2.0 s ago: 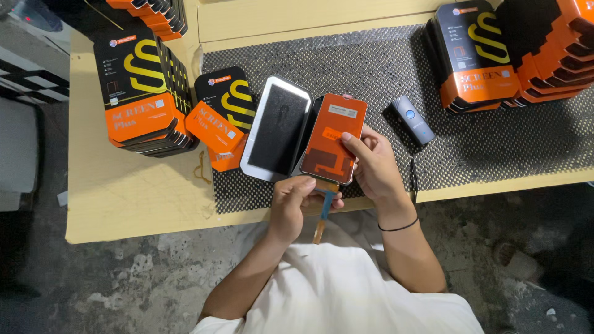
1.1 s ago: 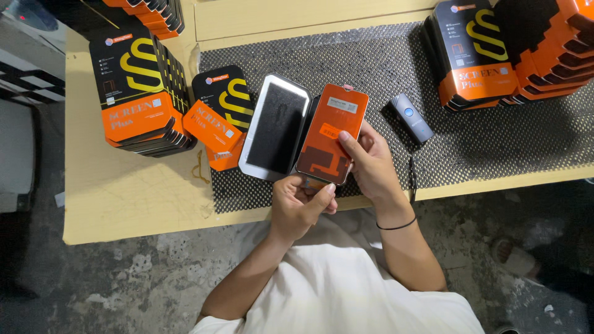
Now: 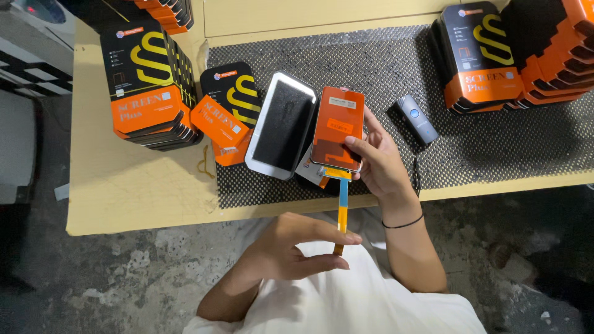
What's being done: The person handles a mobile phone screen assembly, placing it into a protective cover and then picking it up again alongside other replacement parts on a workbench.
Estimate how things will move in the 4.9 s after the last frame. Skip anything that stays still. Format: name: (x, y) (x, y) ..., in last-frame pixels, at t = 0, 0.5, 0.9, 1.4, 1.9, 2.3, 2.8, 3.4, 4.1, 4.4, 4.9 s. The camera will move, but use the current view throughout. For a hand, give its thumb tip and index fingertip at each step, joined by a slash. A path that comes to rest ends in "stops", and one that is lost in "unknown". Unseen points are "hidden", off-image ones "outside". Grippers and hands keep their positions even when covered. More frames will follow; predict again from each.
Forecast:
phone screen assembly with orange backing: (339, 129) (340, 128) (340, 127) (328, 137) (318, 163) (317, 162) (324, 132) (327, 140) (346, 163) (311, 148) (291, 136)
left hand: (348, 267)/(353, 241) (357, 252)/(364, 227) (360, 251)/(367, 225) (348, 201)/(360, 190) (351, 213)/(350, 197) (348, 217)/(350, 193) (291, 161)/(285, 146) (301, 175)/(295, 164) (333, 190)/(330, 163) (318, 178)/(314, 153) (323, 175)/(293, 142)
right hand: (347, 140)/(348, 101) (348, 137)/(354, 102) (348, 135)/(354, 100) (347, 153)/(341, 112) (349, 167)/(322, 141) (341, 166)/(316, 139) (356, 150)/(378, 105) (376, 133)/(371, 105) (366, 141)/(355, 122) (382, 122)/(395, 104) (399, 131)/(407, 121)

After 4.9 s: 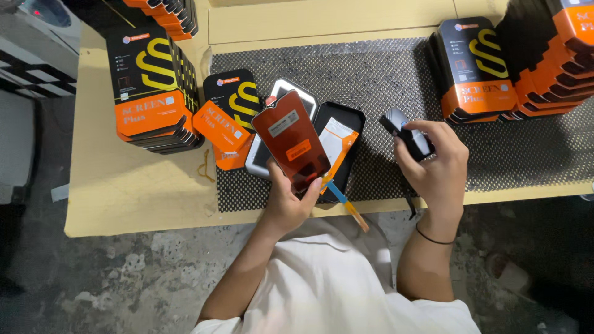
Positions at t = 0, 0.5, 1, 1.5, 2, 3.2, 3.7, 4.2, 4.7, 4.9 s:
phone screen assembly with orange backing: (291, 141) (294, 142) (293, 142) (294, 142) (304, 150) (375, 187) (391, 119) (353, 135) (346, 146) (338, 149)
small grey barcode scanner: (408, 134) (403, 189) (402, 192) (404, 187) (408, 128) (418, 129) stops
left hand: (322, 180)/(293, 147) (320, 180)/(293, 147) (318, 179)/(295, 151) (319, 181)/(293, 145) (340, 218)/(300, 151) (330, 211)/(346, 175) (329, 189)/(325, 173) (335, 188)/(331, 163) (337, 190)/(329, 178) (335, 188)/(324, 179)
right hand: (397, 138)/(405, 129) (391, 191)/(399, 182) (391, 194)/(400, 186) (394, 193)/(402, 182) (403, 138)/(417, 116) (400, 162)/(404, 143) (427, 122)/(437, 109) (373, 126)/(392, 98) (356, 133)/(386, 101) (343, 142)/(357, 112)

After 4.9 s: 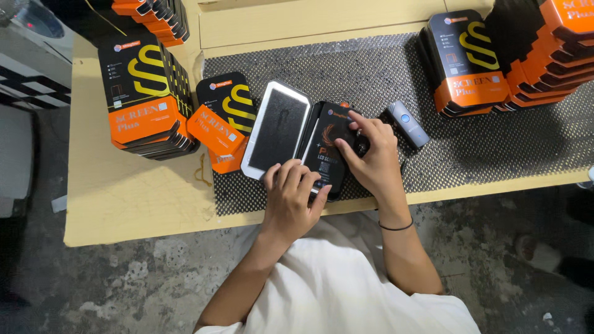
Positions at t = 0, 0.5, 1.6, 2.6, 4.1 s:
black hinged tin with yellow logo: (300, 140) (302, 142) (334, 156) (353, 132) (331, 167)
orange Screen Plus cardboard sleeve: (216, 131) (216, 131) (216, 131) (245, 160) (318, 212)
left hand: (329, 188)/(318, 179) (275, 171)/(246, 153) (343, 196)/(327, 162) (279, 188)/(233, 143) (306, 182)/(315, 155)
right hand: (336, 141)/(348, 110) (331, 149)/(338, 126) (342, 141)/(375, 100) (384, 124)/(406, 97) (356, 143)/(369, 103)

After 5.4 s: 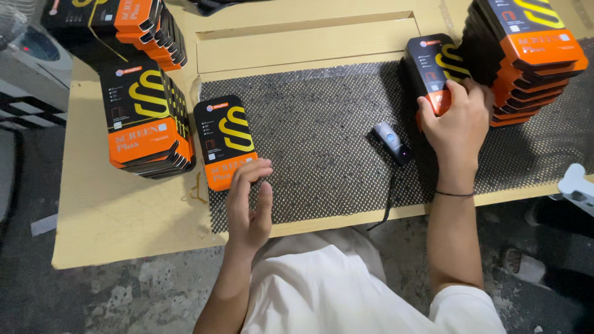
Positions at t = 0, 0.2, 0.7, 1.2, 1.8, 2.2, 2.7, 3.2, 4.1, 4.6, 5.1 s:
orange Screen Plus cardboard sleeve: (444, 101) (441, 104) (457, 104) stops
black hinged tin with yellow logo: (226, 141) (224, 141) (238, 144) (329, 166) (345, 158) (306, 163) (309, 164) (288, 160) (279, 160) stops
orange Screen Plus cardboard sleeve: (229, 173) (235, 170) (240, 179) (299, 201) (215, 146) stops
phone screen assembly with orange backing: hidden hidden hidden hidden hidden hidden (313, 169) (313, 169) (314, 175) (331, 161) (340, 179)
left hand: (264, 186)/(271, 172) (261, 171)/(223, 159) (270, 176)/(230, 171) (328, 213)/(295, 177) (340, 221)/(302, 156) (329, 193)/(294, 158) (304, 174)/(289, 177) (237, 158)/(237, 146) (309, 214)/(280, 167) (308, 197)/(308, 182) (327, 217)/(322, 196)
right hand: (424, 100)/(449, 82) (411, 107)/(439, 91) (334, 168)/(331, 158) (349, 167)/(347, 159) (365, 150)/(359, 146) (342, 167)/(348, 139) (323, 186)/(337, 144) (326, 167)/(336, 142) (336, 169)/(353, 147) (357, 158)/(377, 128) (372, 148)/(373, 150)

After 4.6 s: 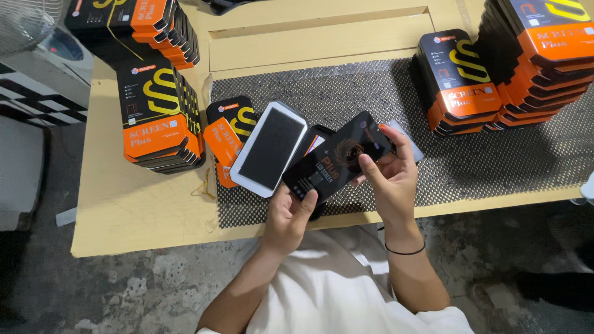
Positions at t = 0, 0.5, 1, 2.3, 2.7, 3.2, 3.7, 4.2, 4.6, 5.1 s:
phone screen assembly with orange backing: (337, 159) (346, 176) (325, 158) (329, 162) (326, 167) (326, 168) (323, 166) (321, 183) (345, 206) (347, 192)
left hand: (314, 194)/(315, 179) (333, 215)/(328, 194) (317, 200)/(307, 182) (342, 220)/(313, 172) (323, 228)/(306, 186) (325, 229)/(312, 185) (315, 226)/(298, 185) (305, 205)/(306, 176) (312, 194)/(315, 201) (313, 176)/(312, 187)
right hand: (364, 155)/(385, 126) (379, 146)/(381, 148) (371, 234)/(373, 227) (401, 150)/(398, 150) (405, 161)/(404, 159) (400, 158)/(400, 158) (401, 162)/(401, 162) (387, 181)/(393, 182) (382, 161)/(386, 172) (389, 149)/(393, 159)

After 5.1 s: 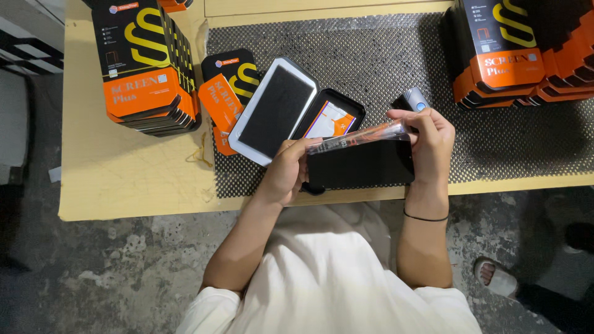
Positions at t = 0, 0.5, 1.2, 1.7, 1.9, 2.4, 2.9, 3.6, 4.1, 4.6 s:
phone screen assembly with orange backing: (359, 164) (355, 170) (345, 172) (356, 157) (347, 144) (346, 128) (354, 146) (386, 161) (373, 130) (352, 134)
left hand: (321, 144)/(319, 156) (319, 142)/(320, 159) (301, 156)/(312, 162) (312, 153)/(328, 150) (296, 153)/(312, 148) (297, 144)/(319, 137) (291, 153)/(316, 144) (333, 187)/(350, 182) (344, 189)/(351, 189) (346, 177)/(352, 192)
right hand: (410, 117)/(413, 129) (410, 119)/(413, 131) (410, 133)/(415, 144) (426, 141)/(428, 148) (465, 113)/(461, 118) (314, 179)/(306, 168) (423, 116)/(414, 112) (413, 151)/(430, 152) (378, 128)/(381, 110) (357, 126)/(351, 122)

